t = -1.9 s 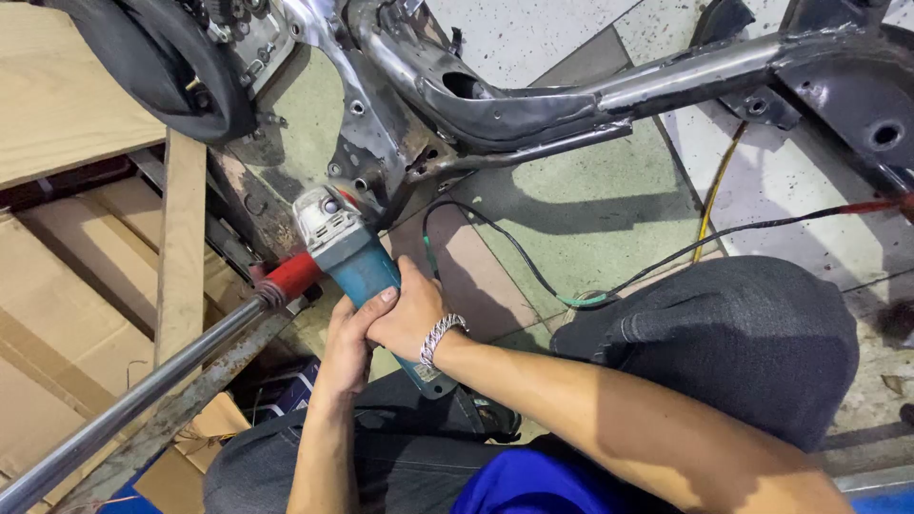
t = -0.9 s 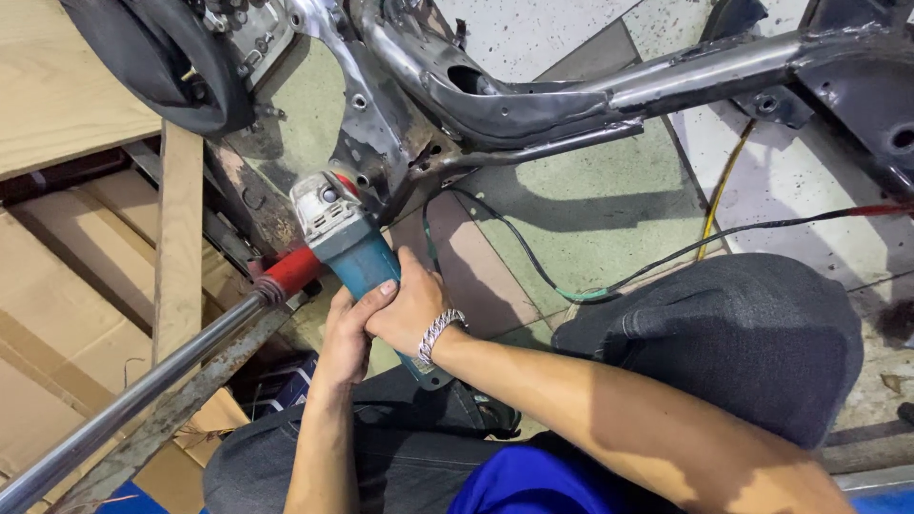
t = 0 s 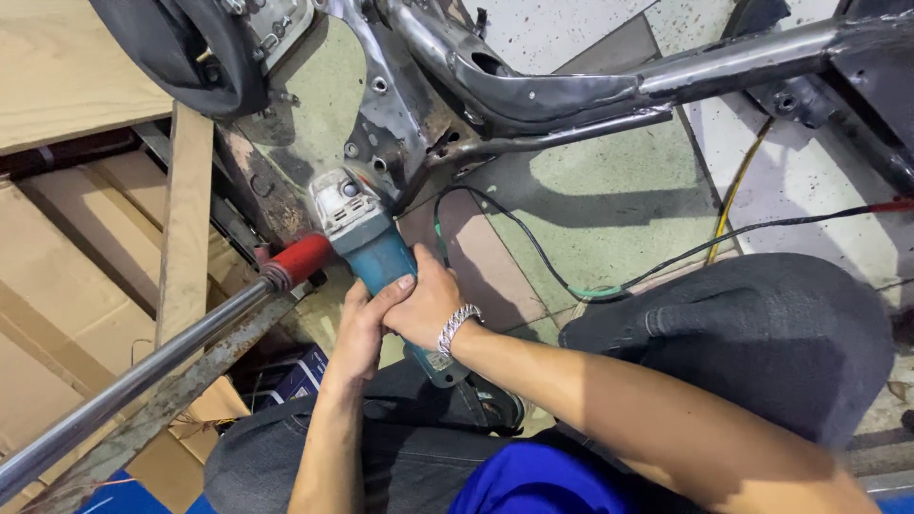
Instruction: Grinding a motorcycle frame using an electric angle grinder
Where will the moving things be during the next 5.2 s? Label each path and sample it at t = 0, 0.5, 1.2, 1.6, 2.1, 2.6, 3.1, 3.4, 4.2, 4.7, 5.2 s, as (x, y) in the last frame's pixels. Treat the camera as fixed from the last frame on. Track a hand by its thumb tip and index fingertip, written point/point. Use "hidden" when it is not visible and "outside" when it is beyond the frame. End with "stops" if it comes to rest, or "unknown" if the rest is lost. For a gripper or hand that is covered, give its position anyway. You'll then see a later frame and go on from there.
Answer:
teal angle grinder: (381, 263) (395, 275) (395, 287) (391, 319) (383, 316) (400, 308) (400, 307) (405, 303) (410, 301) (433, 280) (396, 274)
left hand: (412, 277)/(414, 271) (421, 292)/(422, 280) (421, 304)/(425, 290) (413, 338)/(424, 323) (405, 332)/(415, 311) (423, 322)/(430, 308) (422, 319)/(433, 308) (433, 320)/(443, 301) (428, 314)/(434, 287) (419, 310)/(447, 282) (374, 308)/(412, 273)
right hand: (387, 304)/(414, 248) (395, 318)/(425, 260) (396, 323)/(427, 271) (399, 357)/(415, 329) (392, 348)/(405, 320) (407, 338)/(416, 311) (410, 335)/(419, 305) (416, 337)/(426, 307) (422, 335)/(428, 300) (460, 311)/(466, 264) (418, 294)/(427, 257)

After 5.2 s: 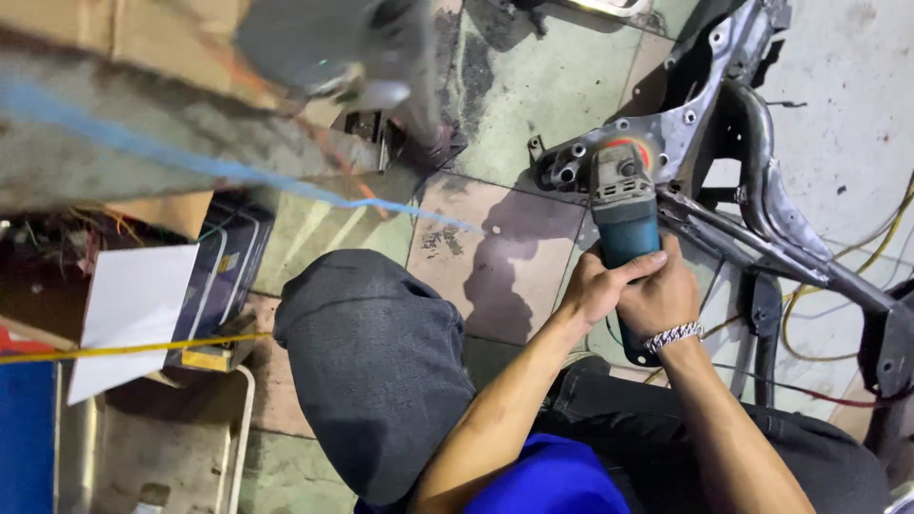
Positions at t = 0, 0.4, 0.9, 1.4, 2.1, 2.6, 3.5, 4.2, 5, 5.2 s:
left hand: (669, 260)/(643, 254) (660, 252)/(638, 242) (649, 259)/(626, 248) (650, 261)/(630, 248) stops

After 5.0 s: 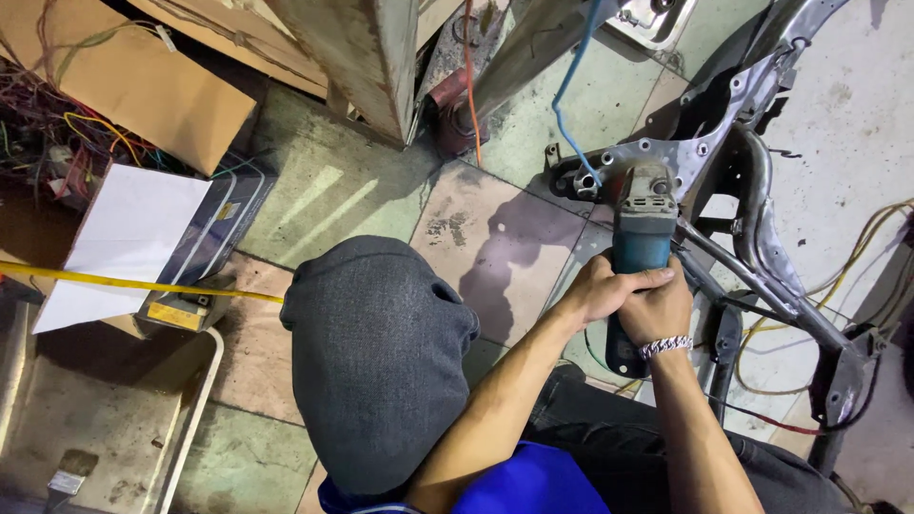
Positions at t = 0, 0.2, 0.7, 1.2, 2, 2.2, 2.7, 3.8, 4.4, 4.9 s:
teal angle grinder: (641, 257) (638, 256) (635, 281) (643, 293) (645, 258) (645, 255) (646, 252) (667, 250) stops
left hand: (679, 275)/(647, 266) (676, 275)/(644, 266) (672, 301)/(642, 288) (688, 317)/(649, 301) (687, 275)/(669, 266) (683, 273)/(666, 265) (681, 266)/(664, 258) (711, 269)/(685, 259) (708, 268)/(684, 255) (703, 268)/(690, 255)
right hand: (623, 277)/(649, 271) (621, 281)/(648, 274) (619, 303)/(642, 297) (620, 316)/(643, 311) (635, 283)/(658, 273) (634, 281)/(661, 266) (637, 274)/(662, 260) (659, 276)/(683, 257) (664, 273)/(681, 256) (668, 280)/(691, 264)

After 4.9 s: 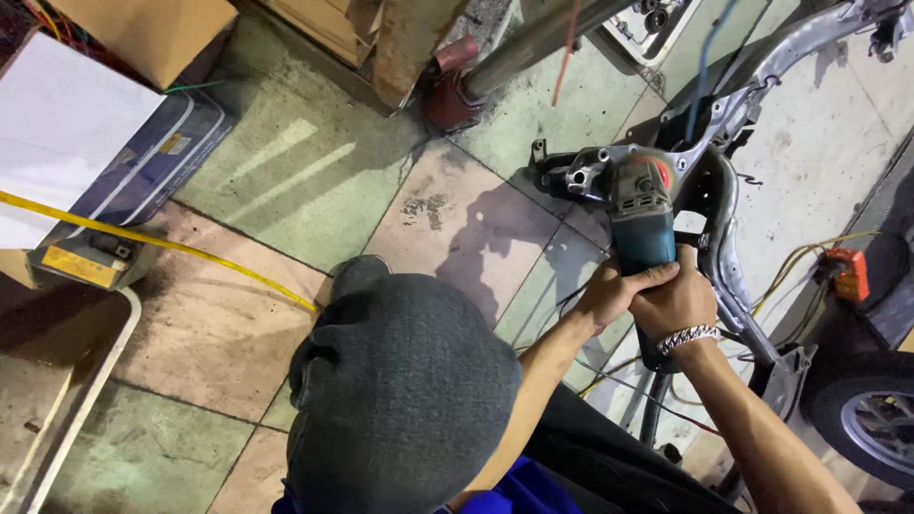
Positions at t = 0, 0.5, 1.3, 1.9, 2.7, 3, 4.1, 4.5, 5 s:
teal angle grinder: (647, 251) (648, 252) (648, 234) (648, 229) (655, 227) (656, 216) (654, 216) (652, 220) (654, 227)
left hand: (690, 269)/(670, 259) (684, 272)/(674, 259) (687, 243)/(664, 234) (699, 234)/(666, 232) (706, 237)/(671, 230) (705, 223)/(670, 222) (702, 222)/(675, 221) (700, 224)/(673, 222) (689, 236)/(660, 231)
right hand: (647, 281)/(668, 268) (644, 288)/(672, 269) (642, 265)/(666, 247) (637, 262)/(664, 248) (640, 254)/(663, 240) (641, 241)/(663, 229) (638, 248)/(669, 227) (641, 253)/(666, 234) (645, 258)/(664, 243)

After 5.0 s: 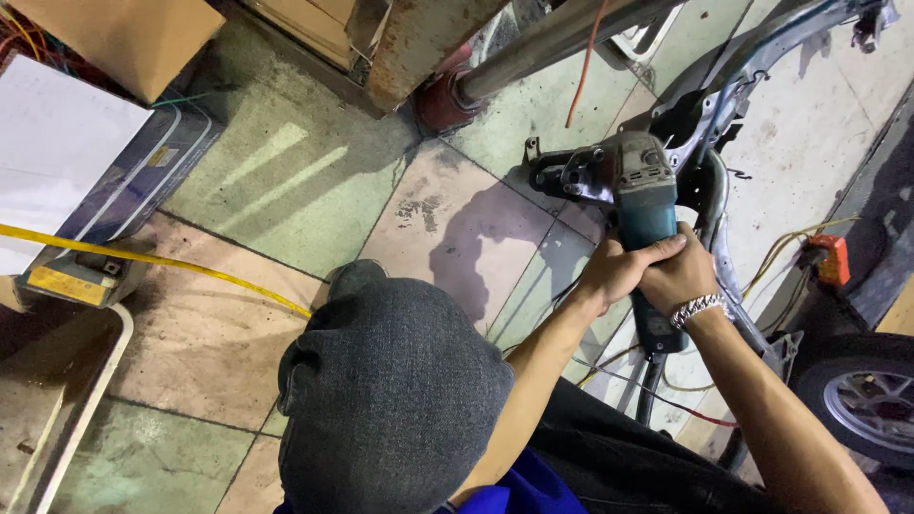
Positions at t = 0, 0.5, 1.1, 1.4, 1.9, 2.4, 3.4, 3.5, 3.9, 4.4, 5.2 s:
teal angle grinder: (650, 228) (650, 232) (650, 230) (649, 231) (649, 223) (646, 221) (651, 245) (649, 247) (653, 251) (618, 252) (573, 268)
left hand: (687, 240)/(657, 232) (697, 235)/(661, 232) (695, 238)/(657, 242) (700, 239)/(661, 235) (691, 231)/(665, 231) (687, 233)/(659, 229) (703, 253)/(660, 257) (701, 256)/(659, 262) (707, 263)/(644, 265) (655, 258)/(606, 260) (601, 277)/(570, 266)
right hand: (641, 257)/(659, 242) (639, 254)/(656, 242) (641, 254)/(658, 241) (635, 255)/(657, 242) (633, 250)/(658, 239) (637, 249)/(658, 237) (644, 260)/(650, 256) (648, 256)/(646, 258) (645, 268)/(646, 262) (614, 265)/(613, 260) (567, 302)/(567, 282)

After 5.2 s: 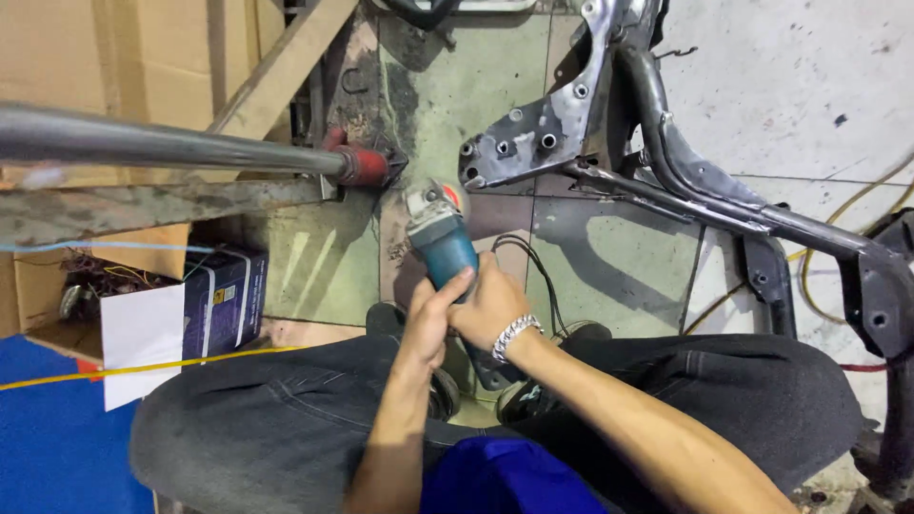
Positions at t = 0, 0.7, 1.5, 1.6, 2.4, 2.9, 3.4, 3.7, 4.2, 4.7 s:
teal angle grinder: (453, 268) (464, 233) (487, 234) (484, 234) (479, 238) (484, 237) (485, 239) (484, 240) (479, 243) (488, 240)
left hand: (472, 269)/(468, 262) (478, 232)/(474, 235) (499, 225)/(497, 237) (496, 224)/(494, 236) (487, 227)/(487, 242) (495, 226)/(494, 240) (496, 227)/(493, 240) (498, 226)/(494, 241) (493, 231)/(485, 247) (501, 228)/(495, 246)
right hand: (444, 304)/(467, 279) (472, 255)/(480, 249) (476, 264)/(499, 252) (475, 264)/(498, 250) (465, 265)/(493, 247) (469, 264)/(497, 247) (472, 266)/(498, 249) (470, 268)/(497, 247) (467, 276)/(494, 247) (476, 273)/(502, 247)

